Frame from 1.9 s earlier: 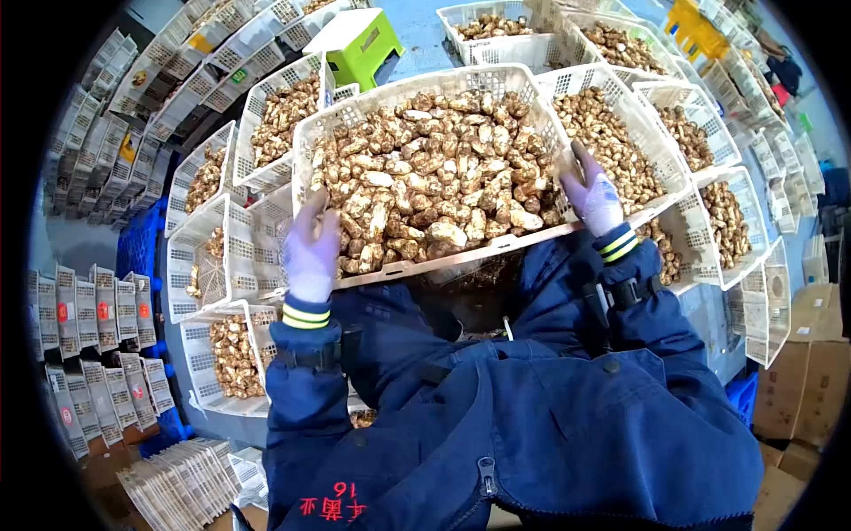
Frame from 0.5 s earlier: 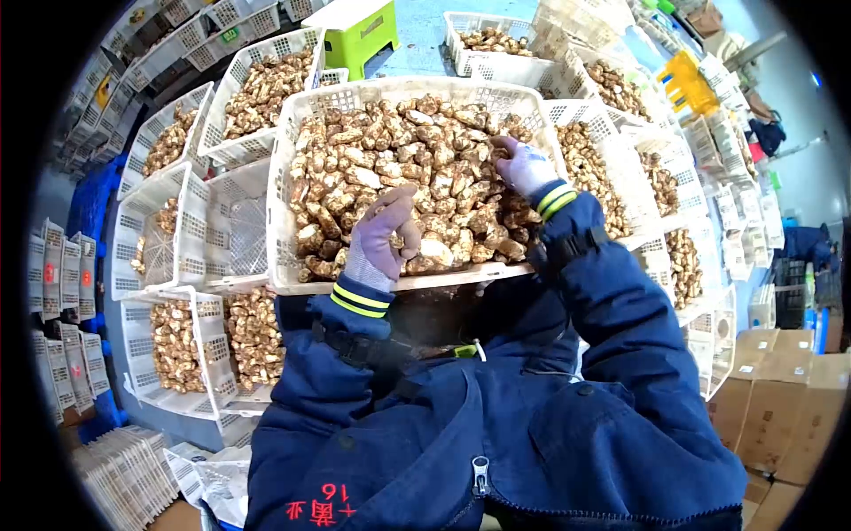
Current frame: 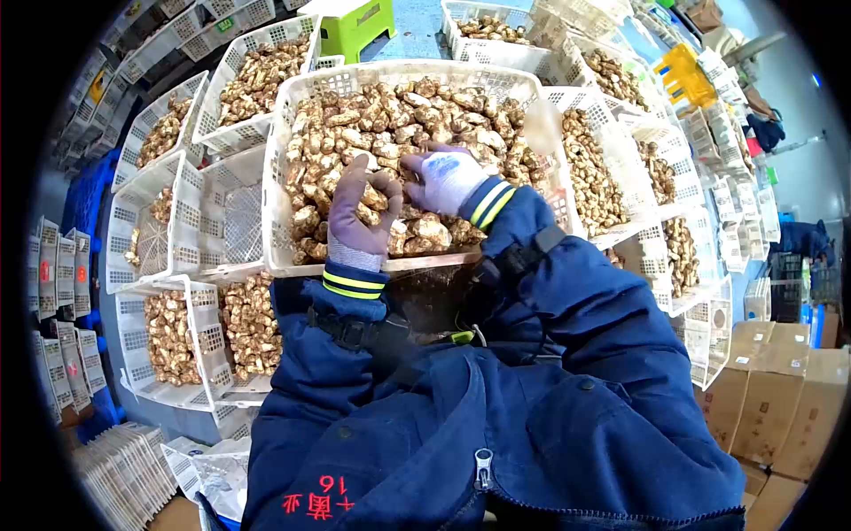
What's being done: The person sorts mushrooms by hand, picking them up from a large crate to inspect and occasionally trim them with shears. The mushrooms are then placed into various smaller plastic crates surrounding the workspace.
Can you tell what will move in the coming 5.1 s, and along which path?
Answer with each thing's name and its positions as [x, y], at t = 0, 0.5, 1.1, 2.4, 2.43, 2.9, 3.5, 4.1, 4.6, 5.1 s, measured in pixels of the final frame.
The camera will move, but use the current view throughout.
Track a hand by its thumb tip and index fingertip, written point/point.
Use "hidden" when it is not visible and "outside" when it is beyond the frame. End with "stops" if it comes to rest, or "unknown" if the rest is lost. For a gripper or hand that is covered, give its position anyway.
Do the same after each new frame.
small handful of mushrooms: [374, 202] [360, 202] [402, 216] [276, 298] [288, 282] [307, 244] hidden hidden hidden hidden
slender brown mushroom: hidden [406, 147] [421, 179] hidden hidden hidden hidden hidden hidden hidden
left hand: [385, 194]/[369, 160] [308, 170]/[364, 153] [389, 199]/[407, 169] [258, 275]/[274, 250] [258, 258]/[290, 236] [304, 238]/[298, 206] [432, 242]/[448, 216] [411, 222]/[438, 220] [416, 234]/[427, 206] [405, 231]/[413, 215]
right hand: [415, 182]/[414, 159] [424, 144]/[412, 131] [426, 196]/[427, 152] [477, 202]/[471, 186] [476, 202]/[470, 185] [482, 201]/[477, 184] [537, 190]/[534, 173] [472, 225]/[454, 190] [464, 248]/[458, 207] [468, 244]/[459, 220]

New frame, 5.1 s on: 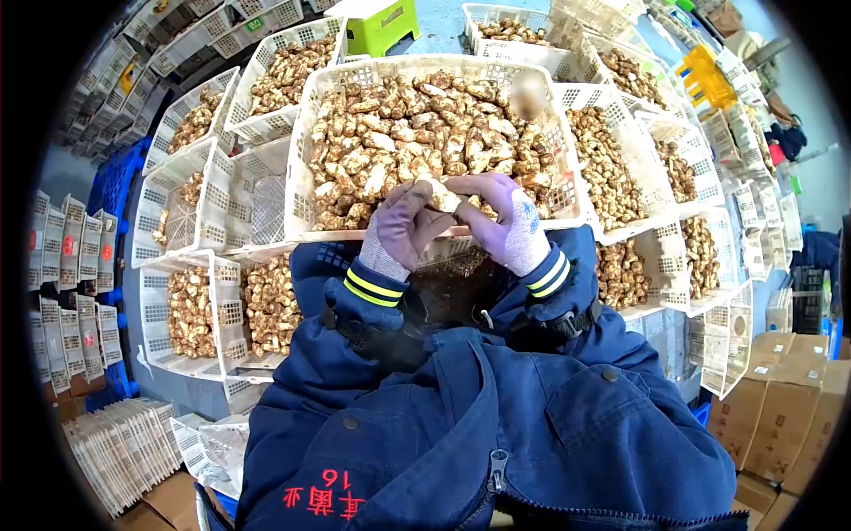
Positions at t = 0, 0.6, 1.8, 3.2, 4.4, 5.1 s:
round-capped mushroom: hidden hidden hidden hidden [455, 180] [416, 163]
left hand: [412, 198]/[421, 185] [351, 161]/[348, 151] [350, 171]/[362, 145] [467, 153]/[453, 125] [465, 196]/[456, 162] [397, 160]/[422, 149]
right hand: [468, 206]/[459, 184] [511, 178]/[508, 164] unknown

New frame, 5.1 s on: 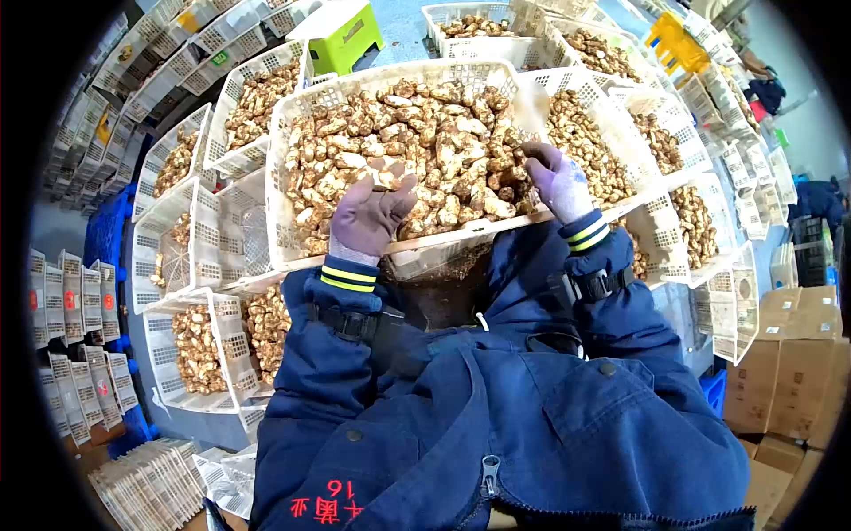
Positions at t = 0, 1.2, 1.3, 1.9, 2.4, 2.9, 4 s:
handful of mushrooms: hidden [316, 229] [299, 234] [327, 226] [351, 211] [345, 233] [333, 230]
thick mushroom: hidden hidden hidden [360, 154] [395, 173] hidden hidden
left hand: [366, 179]/[390, 164] [333, 215]/[319, 193] [315, 221]/[296, 196] [311, 205]/[331, 179] [376, 205]/[372, 182] [308, 218]/[338, 185] [317, 217]/[315, 198]
right hand: [528, 161]/[522, 148] [347, 171]/[341, 155] [343, 173]/[342, 156] [372, 141]/[361, 131] [418, 171]/[394, 146] [385, 161]/[366, 145] [387, 167]/[357, 153]

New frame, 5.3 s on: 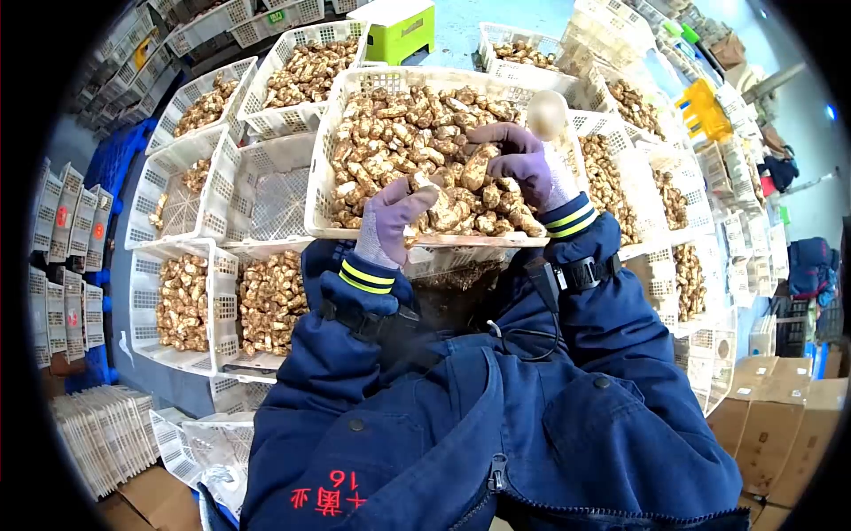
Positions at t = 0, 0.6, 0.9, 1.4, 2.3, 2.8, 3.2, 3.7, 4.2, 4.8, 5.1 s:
handful of mushrooms: [420, 206] [392, 207] [276, 181] [433, 240] [436, 239] [410, 241] [262, 290] [368, 225] [421, 219] [311, 203] [309, 191]
long brown mushroom: [477, 166] [480, 182] [453, 176] [452, 184] [457, 187] [419, 178] hidden hidden hidden hidden hidden
white-stemmed mushroom: hidden hidden hidden hidden hidden hidden hidden hidden [457, 177] [299, 162] hidden
left hand: [420, 203]/[423, 186] [359, 195]/[369, 174] [274, 166]/[276, 147] [442, 243]/[453, 211] [450, 217]/[449, 206] [393, 196]/[429, 197] [235, 268]/[258, 256] [354, 188]/[377, 184] [444, 206]/[440, 180] [295, 167]/[315, 156] [296, 155]/[316, 142]
right hand: [495, 171]/[471, 143] [497, 177]/[475, 149] [473, 177]/[449, 144] [475, 194]/[439, 154] [478, 195]/[451, 165] [485, 178]/[469, 152] [517, 190]/[508, 176] [452, 187]/[437, 169] [482, 176]/[471, 167] [504, 197]/[504, 185] [486, 200]/[491, 182]

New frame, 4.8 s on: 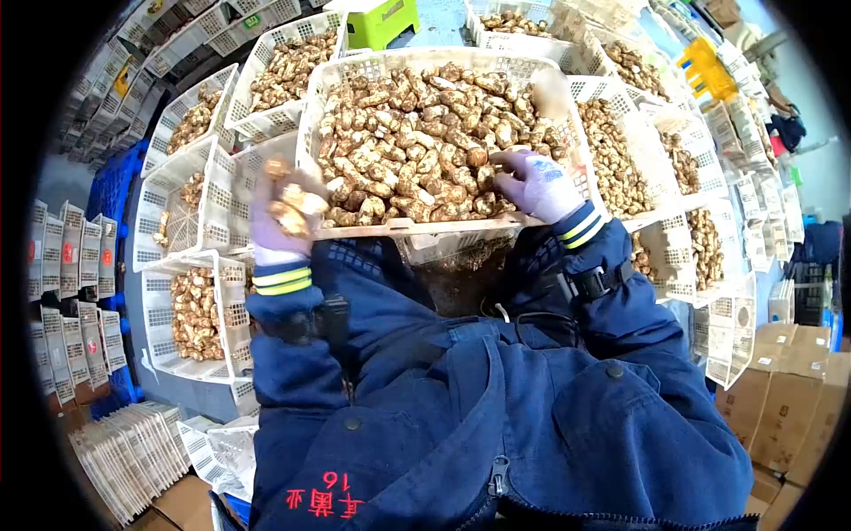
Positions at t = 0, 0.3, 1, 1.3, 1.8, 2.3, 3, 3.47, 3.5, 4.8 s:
handful of mushrooms: [295, 208] [290, 196] [439, 228] [423, 220] [298, 252] [326, 238] [412, 214] [251, 262] [248, 250] hidden
brown-capped mushroom: hidden hidden [451, 178] [433, 192] [289, 219] [324, 197] hidden hidden hidden hidden
left hand: [273, 175]/[293, 160] [272, 163]/[291, 146] [456, 196]/[457, 175] [428, 201]/[432, 181] [281, 230]/[294, 211] [321, 215]/[330, 200] [405, 187]/[416, 183] [225, 237]/[235, 225] [223, 227]/[234, 215] [428, 88]/[439, 81]
right hand: [497, 176]/[497, 163] [480, 180]/[484, 161] [470, 188]/[462, 162] [490, 168]/[481, 156] [373, 178]/[386, 164] [402, 151]/[396, 158] [432, 168]/[420, 149] [484, 195]/[479, 176] [483, 194]/[478, 175] [590, 164]/[597, 147]

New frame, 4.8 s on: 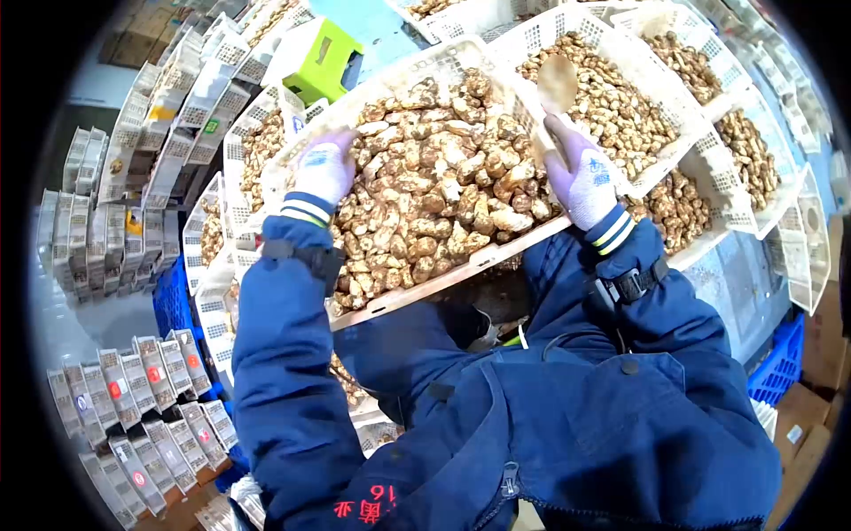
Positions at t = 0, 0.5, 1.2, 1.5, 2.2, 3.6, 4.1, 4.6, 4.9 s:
left hand: [347, 156]/[356, 140] [330, 184]/[327, 157] [395, 201]/[393, 188] [438, 194]/[451, 165] [420, 175]/[423, 160] [421, 196]/[416, 175] [411, 172]/[408, 166] [445, 191]/[428, 178] [438, 177]/[421, 168]

